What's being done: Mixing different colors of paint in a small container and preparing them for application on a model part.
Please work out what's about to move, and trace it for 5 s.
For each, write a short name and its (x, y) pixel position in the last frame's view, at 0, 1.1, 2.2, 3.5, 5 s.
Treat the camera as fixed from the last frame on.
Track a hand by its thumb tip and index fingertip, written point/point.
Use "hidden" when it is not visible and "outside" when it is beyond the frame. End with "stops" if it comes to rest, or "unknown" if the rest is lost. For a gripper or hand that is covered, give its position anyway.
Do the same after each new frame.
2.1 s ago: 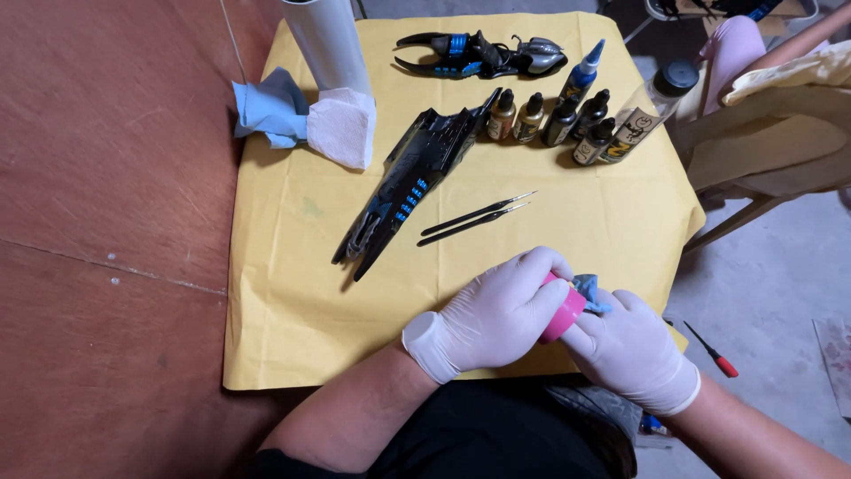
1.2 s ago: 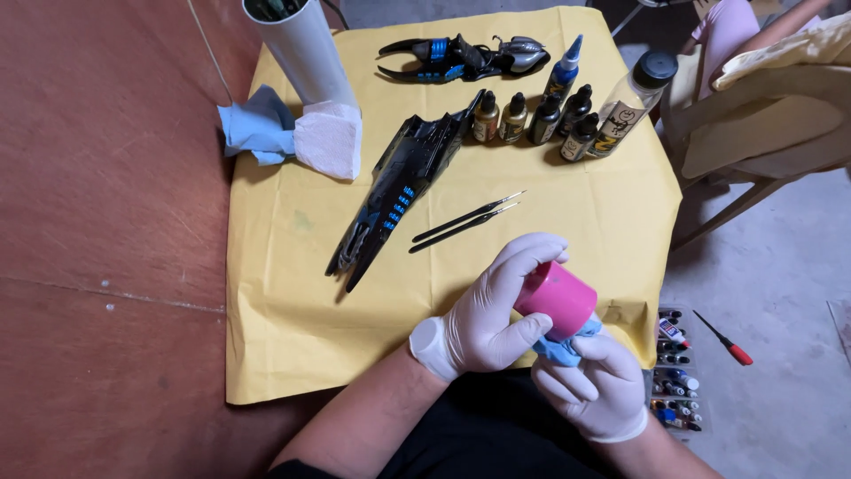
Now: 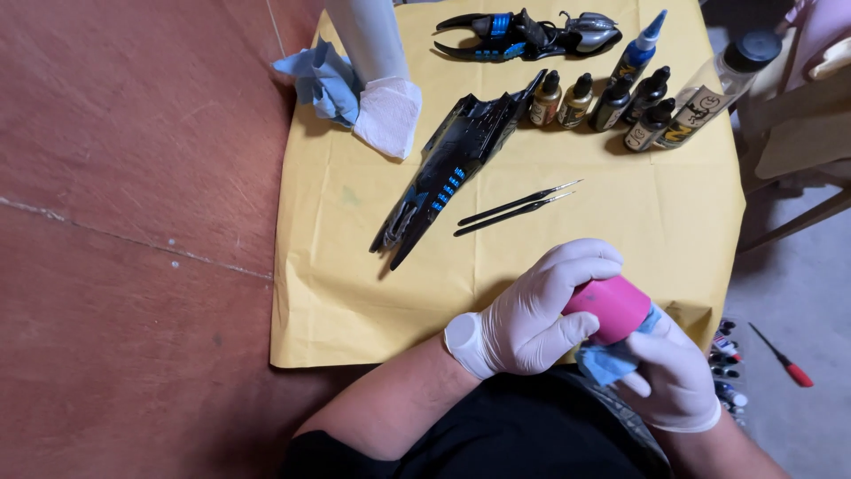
pink plastic cup: (609, 309) (640, 310) (532, 260) (570, 283) (571, 256)
crumpled blue cloth: (610, 357) (600, 358) (662, 308) (597, 290) (657, 308)
left hand: (590, 320)/(611, 265) (603, 302)/(625, 274) (488, 236)/(515, 220) (539, 260)/(556, 243) (535, 230)/(560, 217)
right hand: (623, 336)/(578, 302) (596, 347)/(581, 343) (668, 334)/(657, 328) (593, 328)/(567, 289) (681, 315)/(630, 283)

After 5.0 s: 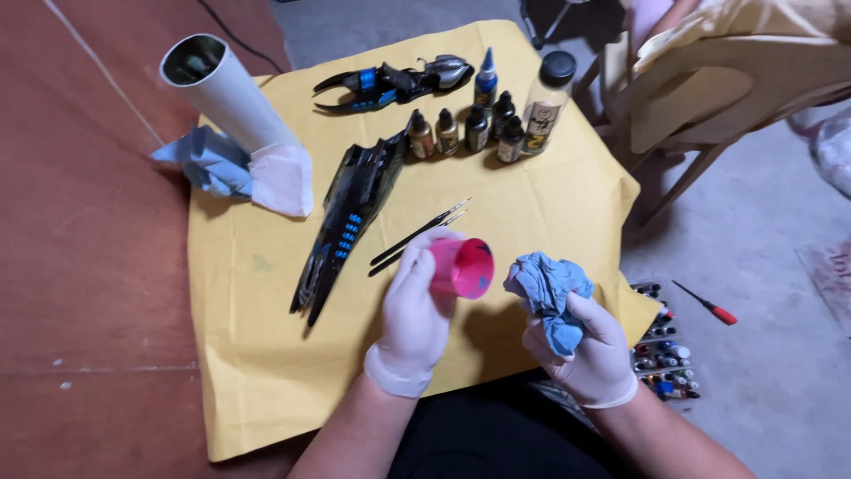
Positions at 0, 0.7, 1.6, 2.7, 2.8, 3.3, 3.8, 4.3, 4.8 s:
pink plastic cup: (461, 267) (472, 278) (479, 267) (478, 260) (479, 250) (525, 187) stops
crumpled blue cloth: (549, 294) (595, 280) (515, 247) (538, 267) (592, 243) (606, 222) (507, 291) (226, 229) (231, 209)
left hand: (430, 252)/(450, 234) (497, 298)/(452, 242) (501, 295)/(461, 225) (493, 286)/(461, 228) (491, 277)/(459, 222) (529, 211)/(522, 150) (493, 299)/(506, 283) (223, 228)/(208, 221) (246, 232)/(214, 187)
right hand: (568, 295)/(524, 277) (610, 288)/(577, 259) (521, 255)/(510, 233) (542, 267)/(518, 242) (582, 246)/(574, 209) (615, 223)/(615, 209) (559, 332)/(529, 249) (517, 295)/(503, 261) (484, 328)/(473, 300)

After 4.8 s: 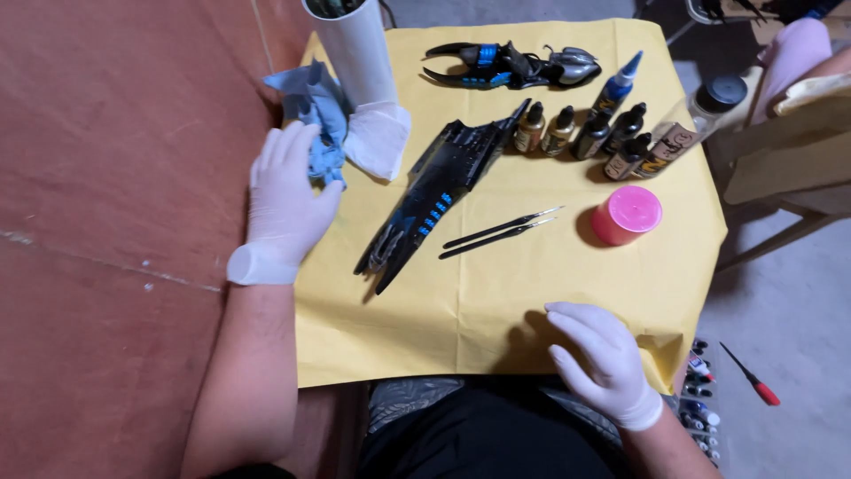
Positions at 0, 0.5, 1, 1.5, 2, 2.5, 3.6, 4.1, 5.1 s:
pink plastic cup: (626, 216) (626, 216) (635, 215) (654, 221) (678, 223) (640, 207) stops
small dark paint bottle with black cap: (592, 136) (592, 136) (592, 136) (592, 136) (592, 136) (592, 136) (592, 136) (592, 136) (615, 123)
left hand: (337, 184)/(320, 131) (532, 318)/(542, 289) (594, 335)/(621, 291) (595, 302)/(617, 287) (593, 299)/(620, 287) (592, 309)/(620, 289) (590, 306)/(613, 288) (587, 309)/(613, 288) (593, 314)/(613, 288)
right hand: (556, 346)/(552, 316) (569, 349)/(565, 325) (625, 237)/(663, 179) (635, 243)/(681, 184) (648, 243)/(692, 188) (624, 238)/(686, 177) (697, 235)/(685, 267) (687, 188)/(683, 179) (640, 119)/(647, 112)

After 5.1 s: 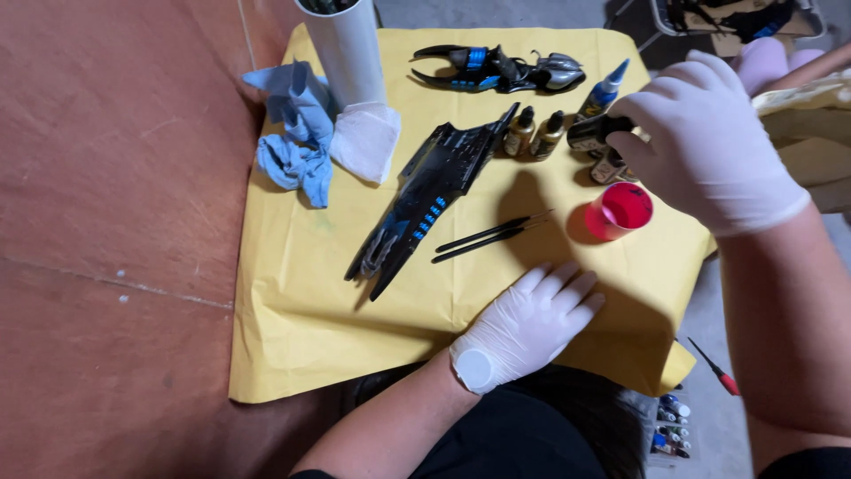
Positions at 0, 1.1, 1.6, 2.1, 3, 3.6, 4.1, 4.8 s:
small dark paint bottle with black cap: (596, 133) (771, 245) (737, 293) (721, 315) (644, 315) (815, 359) (802, 360) (741, 326)
left hand: (578, 319)/(596, 294) (572, 330)/(605, 300) (576, 324)/(598, 296) (580, 312)/(597, 302) (594, 340)/(582, 302) (581, 340)/(583, 306) (585, 336)/(589, 305) (580, 340)/(577, 313)
right hand: (620, 130)/(627, 124) (810, 215)/(768, 196) unknown

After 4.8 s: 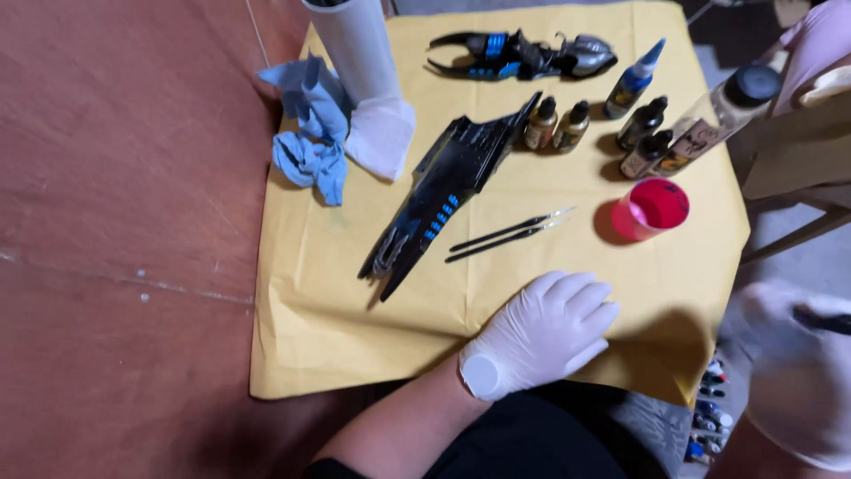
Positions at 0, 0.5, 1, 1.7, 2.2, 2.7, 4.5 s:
small dark paint bottle with black cap: (791, 333) (770, 305) (753, 301) (746, 302) (788, 332) (818, 394) (825, 364)
right hand: (768, 308)/(779, 293) (801, 312)/(787, 294) (801, 298)/(783, 302) (813, 311)/(791, 337) (820, 334)/(813, 300) (798, 303)/(786, 321) (816, 323)/(799, 295)

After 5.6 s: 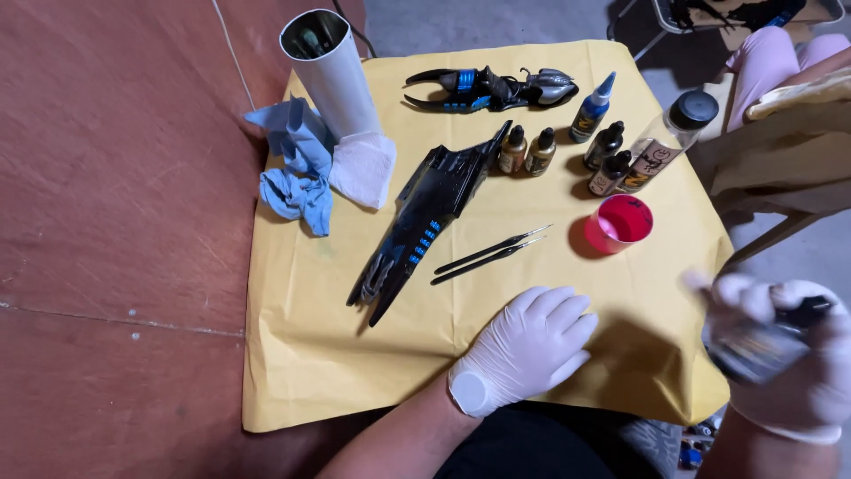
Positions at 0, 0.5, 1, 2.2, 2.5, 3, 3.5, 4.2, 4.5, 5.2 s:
small dark paint bottle with black cap: (765, 343) (740, 287) (769, 325) (745, 301) (714, 303) (736, 343) (722, 312) (627, 297) (621, 300) (620, 304)
long black wing-shaped model part with blue marks: (423, 216) (423, 216) (423, 216) (423, 216) (423, 216) (423, 216) (423, 216) (423, 216) (438, 212) (442, 207)
left hand: (586, 350)/(582, 322) (586, 350)/(583, 320) (585, 350)/(581, 324) (586, 350)/(582, 324) (583, 347)/(583, 320) (577, 346)/(579, 325) (583, 350)/(580, 325) (540, 344)/(540, 313) (420, 229)/(393, 191) (435, 227)/(396, 181)
right hand: (771, 309)/(757, 291) (767, 300)/(755, 287) (797, 320)/(773, 299) (769, 299)/(764, 287) (766, 314)/(754, 300) (745, 309)/(724, 291) (739, 296)/(728, 281) (653, 277)/(635, 269) (641, 283)/(626, 274) (638, 287)/(623, 275)

